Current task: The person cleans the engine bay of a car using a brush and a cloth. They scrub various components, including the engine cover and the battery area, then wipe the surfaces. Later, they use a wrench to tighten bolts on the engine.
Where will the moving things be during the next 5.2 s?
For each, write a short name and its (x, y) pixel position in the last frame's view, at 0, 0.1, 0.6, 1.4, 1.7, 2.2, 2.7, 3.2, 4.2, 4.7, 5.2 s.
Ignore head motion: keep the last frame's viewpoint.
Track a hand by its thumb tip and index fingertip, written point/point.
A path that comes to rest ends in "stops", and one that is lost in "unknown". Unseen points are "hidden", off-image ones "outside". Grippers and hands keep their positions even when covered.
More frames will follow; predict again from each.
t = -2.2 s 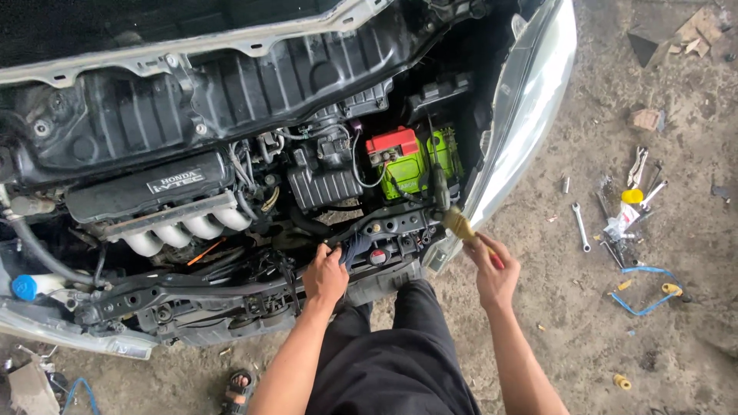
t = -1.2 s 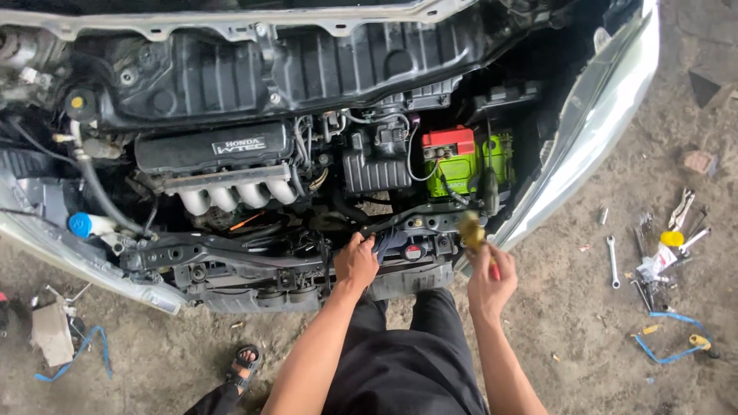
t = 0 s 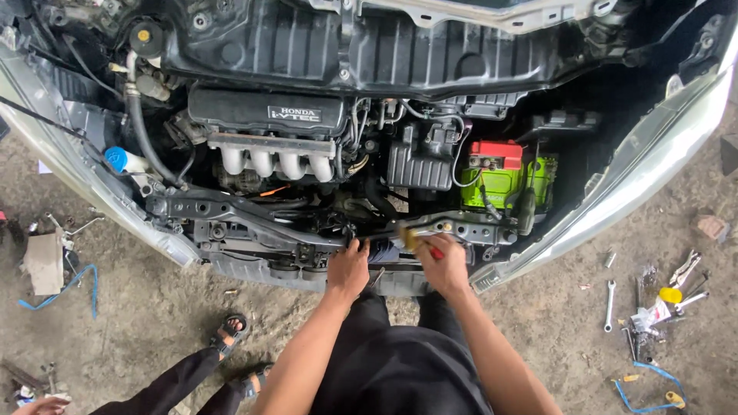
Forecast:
yellow paintbrush with red handle tip: (419, 243) (421, 232) (409, 227) (403, 237) (400, 251) (467, 266) (464, 261) (464, 263) (471, 261) (455, 249) (429, 245)
dark blue cloth: (381, 250) (378, 253) (378, 253) (380, 254) (374, 259) (417, 220) (384, 230) (387, 236) (415, 222) (374, 234) (360, 286)
left hand: (361, 261)/(366, 243) (358, 263)/(364, 246) (359, 264)/(364, 246) (372, 268)/(363, 246) (363, 266)/(363, 247) (414, 237)/(414, 219) (372, 242)/(371, 234) (363, 244)/(389, 231) (413, 226)/(411, 246) (366, 243)/(362, 247) (364, 298)/(361, 288)
right hand: (420, 244)/(418, 240) (428, 231)/(425, 231) (414, 233)/(407, 231) (407, 236)/(404, 233) (405, 247)/(401, 247) (481, 267)/(475, 265) (480, 257)/(470, 259) (482, 261)/(472, 263) (490, 263)/(481, 263) (477, 250)/(471, 249) (443, 245)/(436, 243)

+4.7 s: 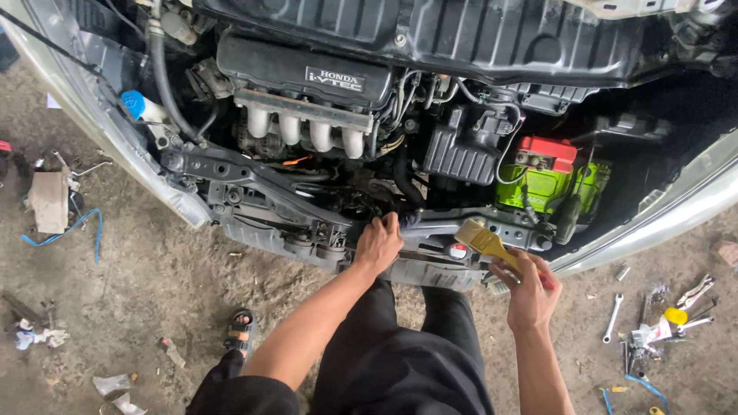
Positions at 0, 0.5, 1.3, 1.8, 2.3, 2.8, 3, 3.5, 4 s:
yellow paintbrush with red handle tip: (494, 249) (468, 242) (392, 244) (371, 269) (406, 218) (395, 221) (359, 247) (333, 238) (347, 226)
dark blue cloth: (402, 219) (381, 271) (330, 226) (354, 192) (338, 203) (320, 188) stops
left hand: (392, 228)/(388, 231) (385, 284)/(382, 273) (338, 243)/(328, 224) (357, 208)/(353, 191) (339, 191)/(332, 184) (321, 205)/(321, 187) stops
right hand: (519, 254)/(511, 252) (483, 244)/(475, 240) (399, 257)/(392, 252) (374, 271)/(373, 269) (408, 231)/(408, 224) (395, 231)/(394, 225) (354, 267)/(355, 262) (333, 256)/(327, 243) (340, 249)/(339, 237)

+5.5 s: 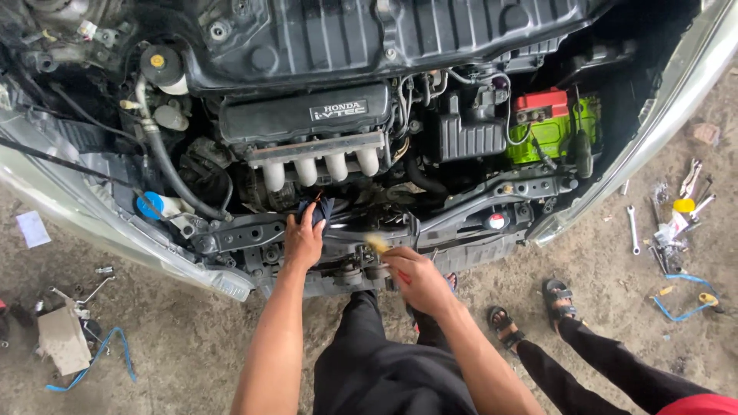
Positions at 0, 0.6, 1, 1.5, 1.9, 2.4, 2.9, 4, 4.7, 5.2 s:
yellow paintbrush with red handle tip: (384, 254) (403, 236) (380, 265) (378, 265) (382, 274) (433, 265) (434, 122) outside (376, 1) (376, 1)
dark blue cloth: (316, 211) (317, 210) (315, 210) (313, 213) (317, 212) (353, 212) (427, 86) outside (414, 11) (414, 11)
left hand: (321, 223)/(312, 205) (322, 220)/(313, 203) (321, 221)/(312, 204) (321, 222)/(312, 204) (321, 223)/(312, 205) (360, 220)/(334, 193) (416, 134)/(412, 98) (366, 12)/outside (375, 173)/(374, 159) (381, 161)/(381, 138)
right hand: (386, 270)/(379, 263) (409, 249)/(400, 248) (395, 280)/(378, 276) (383, 293)/(373, 287) (392, 290)/(379, 289) (437, 229)/(420, 232) (458, 65)/(448, 86) outside (442, 144)/(440, 145) (454, 241)/(455, 235)

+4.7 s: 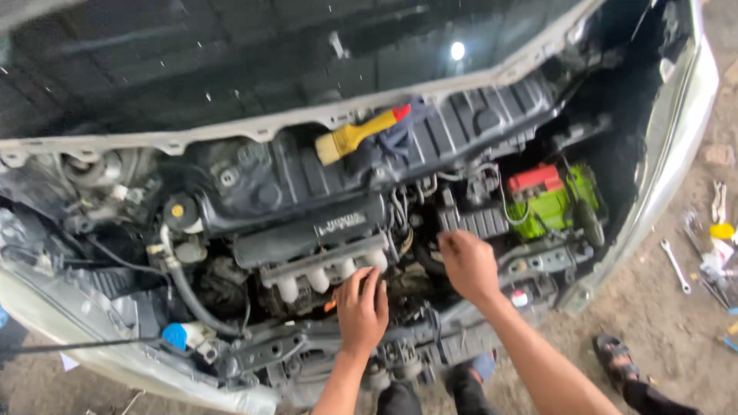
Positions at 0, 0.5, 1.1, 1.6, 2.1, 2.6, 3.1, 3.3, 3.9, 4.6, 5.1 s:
screwdriver with dark handle: (581, 205) (581, 205) (581, 205) (599, 250) (469, 256) (439, 255) (436, 250) (439, 249) (442, 253) (435, 256) (436, 246)
left hand: (383, 284)/(380, 269) (388, 264)/(384, 242) (401, 268)/(381, 244) (394, 258)/(377, 242) (385, 244)/(376, 235) (389, 239)/(382, 232) stops
right hand: (444, 242)/(442, 242) (478, 327)/(478, 319) (576, 233)/(592, 212) (604, 285)/(596, 260) (481, 273)/(469, 251) (451, 274)/(441, 253) (442, 262)/(432, 247) (447, 266)/(434, 250) (443, 265)/(436, 253) (440, 269)/(432, 250) (436, 251)/(430, 249)

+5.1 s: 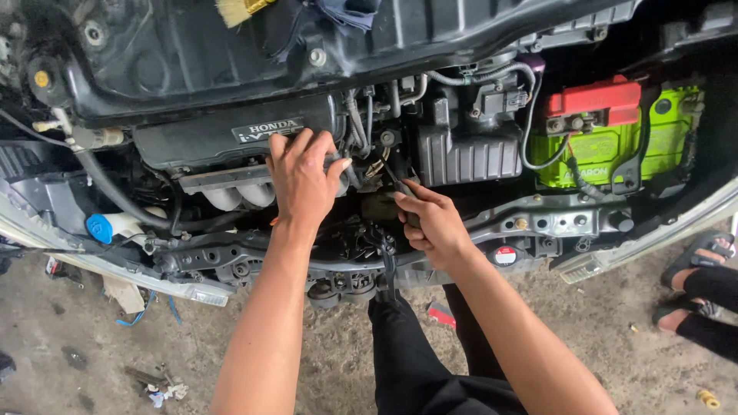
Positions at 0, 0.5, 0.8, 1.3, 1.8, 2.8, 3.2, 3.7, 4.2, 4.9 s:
screwdriver with dark handle: (402, 188) (402, 197) (404, 192) (398, 198) (405, 197) (388, 204) (393, 202) (393, 201) (395, 199) (382, 191)
right hand: (399, 196)/(401, 185) (400, 207)/(402, 183) (405, 217)/(406, 184) (395, 214)/(397, 184) (401, 219)/(403, 192) (387, 223)/(390, 202) (394, 218)/(398, 200) (390, 213)/(394, 193) (395, 217)/(397, 195) (391, 224)/(380, 189)

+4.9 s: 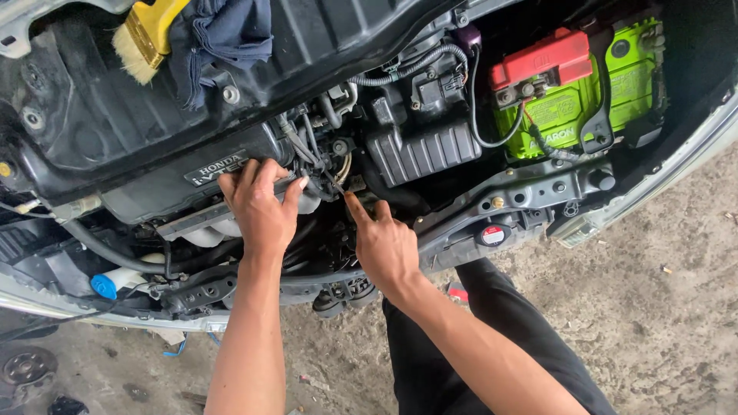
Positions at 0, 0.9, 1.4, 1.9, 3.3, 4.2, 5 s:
screwdriver with dark handle: (347, 198) (360, 198) (360, 198) (354, 200) (365, 201) (353, 208) (347, 190)
left hand: (305, 181)/(285, 179) (304, 181)/(286, 178) (303, 181)/(284, 178) (303, 182)/(285, 179) (313, 169)/(316, 138) (320, 171)/(309, 150) (306, 163)/(310, 130)
right hand: (364, 228)/(346, 196) (381, 224)/(362, 196) (374, 227)/(362, 196) (365, 234)/(354, 199) (374, 222)/(367, 189) (360, 231)/(356, 195) (346, 216)/(346, 177)

